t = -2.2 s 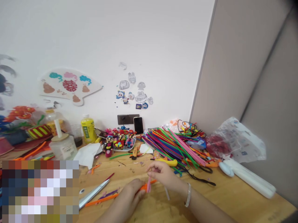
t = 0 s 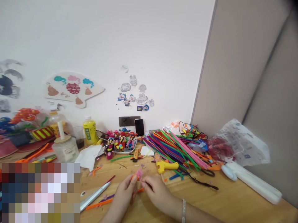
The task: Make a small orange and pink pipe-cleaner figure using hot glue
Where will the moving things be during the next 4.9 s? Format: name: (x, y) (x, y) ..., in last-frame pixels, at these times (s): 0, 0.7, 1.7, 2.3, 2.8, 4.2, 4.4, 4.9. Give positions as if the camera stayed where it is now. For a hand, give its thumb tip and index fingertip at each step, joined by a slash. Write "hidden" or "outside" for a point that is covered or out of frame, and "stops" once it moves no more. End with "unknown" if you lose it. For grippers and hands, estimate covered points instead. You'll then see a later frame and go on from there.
orange and pink pipe-cleaner figure: (138, 175) (140, 184) (139, 184) (139, 185) (139, 186) (140, 184) stops
left hand: (139, 175)/(139, 184) (144, 185)/(147, 185) (144, 185)/(144, 188) (143, 185)/(144, 188) (143, 186)/(142, 194) (143, 185)/(144, 186) stops
right hand: (143, 183)/(142, 190) (143, 182)/(144, 182) (143, 184)/(142, 182) (145, 181)/(143, 183) (145, 183)/(144, 186) (143, 183)/(141, 181) stops

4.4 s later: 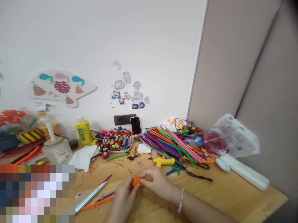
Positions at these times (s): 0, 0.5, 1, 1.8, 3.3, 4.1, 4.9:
orange and pink pipe-cleaner figure: (136, 181) (137, 181) (137, 180) (139, 180) (142, 177) (140, 177) (137, 176)
left hand: (140, 182)/(142, 181) (141, 183)/(142, 182) (139, 183)/(142, 178) (140, 184)/(142, 180) (138, 184)/(142, 177) (136, 184)/(140, 180) (136, 180)/(136, 176)
right hand: (141, 181)/(138, 180) (140, 180)/(139, 178) (139, 181)/(137, 177) (139, 179)/(137, 176) (141, 179)/(136, 172) (141, 175)/(135, 172) (140, 177)/(137, 170)

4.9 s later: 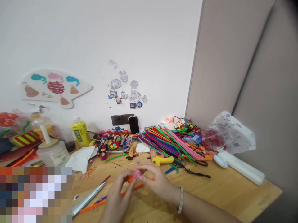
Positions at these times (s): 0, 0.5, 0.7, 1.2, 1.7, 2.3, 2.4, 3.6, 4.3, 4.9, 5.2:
orange and pink pipe-cleaner figure: (136, 176) (135, 178) (136, 178) (135, 174) (137, 175) (138, 176) (137, 177) (132, 173) (129, 174) (131, 173) (136, 177)
pink pipe cleaner: hidden hidden hidden hidden hidden hidden hidden hidden hidden (168, 141) (156, 150)
left hand: (135, 180)/(134, 176) (133, 184)/(134, 190) (132, 185)/(135, 191) (134, 180)/(131, 183) (138, 176)/(137, 174) (139, 178)/(138, 179) (138, 176)/(138, 177) (133, 172)/(133, 173) (134, 171)/(129, 166) (135, 174)/(132, 167) (139, 178)/(135, 171)
right hand: (138, 177)/(135, 170) (139, 176)/(134, 177) (139, 177)/(134, 179) (140, 177)/(133, 176) (138, 177)/(133, 168) (139, 174)/(134, 174) (139, 173)/(135, 174) (174, 146)/(173, 145) (185, 145)/(183, 145) (168, 144)/(165, 143) (149, 162)/(145, 166)

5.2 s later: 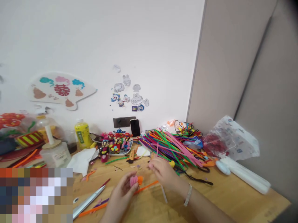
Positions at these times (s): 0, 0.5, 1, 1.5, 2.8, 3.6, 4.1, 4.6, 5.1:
pink pipe cleaner: (157, 154) (159, 161) (159, 162) (161, 163) (163, 166) (165, 166) (164, 165) (166, 165) (169, 166)
left hand: (139, 182)/(136, 174) (142, 188)/(138, 175) (139, 185)/(136, 178) (141, 183)/(141, 180) (138, 180)/(139, 178) (141, 183)/(142, 182) (140, 182)/(141, 181) (140, 181)/(141, 181) (142, 183)/(143, 182)
right hand: (150, 166)/(145, 169) (139, 189)/(140, 184) (141, 179)/(143, 186) (146, 177)/(146, 184) (141, 176)/(137, 177) (144, 178)/(141, 182) (141, 176)/(140, 182) (142, 176)/(139, 178) (144, 177)/(142, 182)

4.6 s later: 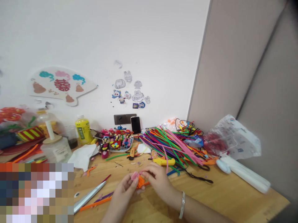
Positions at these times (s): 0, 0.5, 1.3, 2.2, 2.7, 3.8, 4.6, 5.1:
left hand: (141, 178)/(141, 178) (143, 180)/(143, 179) (144, 182)/(144, 183) (142, 182)/(142, 180) stops
right hand: (142, 173)/(140, 175) (144, 174)/(142, 178) (142, 180)/(143, 182) (141, 174)/(143, 179) (140, 176)/(143, 177) (140, 177)/(143, 177) (143, 179)/(141, 178) (143, 181)/(142, 179)

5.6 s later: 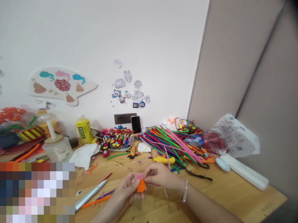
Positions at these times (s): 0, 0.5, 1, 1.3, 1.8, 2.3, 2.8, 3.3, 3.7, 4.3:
pink pipe cleaner: (169, 163) (173, 166) stops
right hand: (144, 181)/(144, 180) (143, 181)/(146, 179) (141, 177)/(145, 178) (143, 177)/(146, 180) (144, 179)/(151, 186) (141, 175)/(143, 177) (142, 178)/(143, 176) stops

